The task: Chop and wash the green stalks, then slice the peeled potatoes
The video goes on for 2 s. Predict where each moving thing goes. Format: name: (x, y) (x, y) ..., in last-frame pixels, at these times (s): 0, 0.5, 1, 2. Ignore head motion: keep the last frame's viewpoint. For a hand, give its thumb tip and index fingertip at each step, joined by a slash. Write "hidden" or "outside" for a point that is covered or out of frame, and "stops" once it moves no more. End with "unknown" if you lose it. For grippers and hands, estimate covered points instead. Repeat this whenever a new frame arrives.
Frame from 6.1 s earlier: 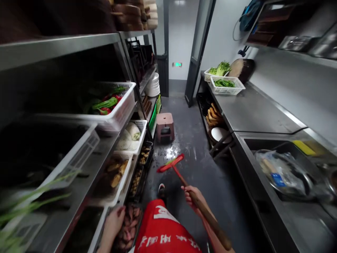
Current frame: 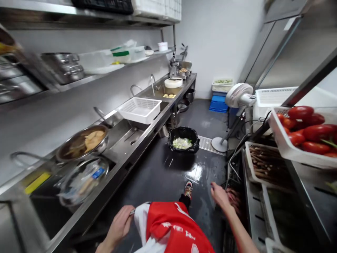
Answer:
smartphone: (132, 212) (194, 117) (215, 94) (208, 71)
left hand: (132, 215)/(137, 212) (191, 116)/(189, 119) (218, 96)/(217, 99) (199, 77)/(197, 80)
right hand: (214, 189)/(211, 187) (212, 133)/(209, 137) unknown

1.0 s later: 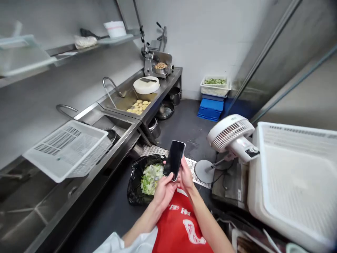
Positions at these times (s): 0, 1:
smartphone: (174, 160) (184, 78)
left hand: (176, 173)/(177, 176) (171, 87)/(169, 91)

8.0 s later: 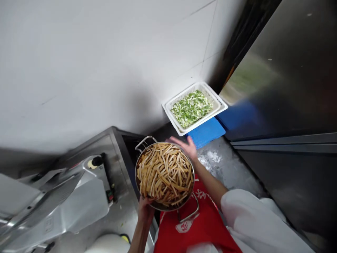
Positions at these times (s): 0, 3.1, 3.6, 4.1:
steel two-handled pot of brown food strips: (165, 175) (201, 114) (201, 114) hidden
left hand: (152, 202)/(149, 190) (183, 133)/(184, 134) unknown
right hand: (197, 129)/(181, 130) (165, 215)/(163, 213) unknown

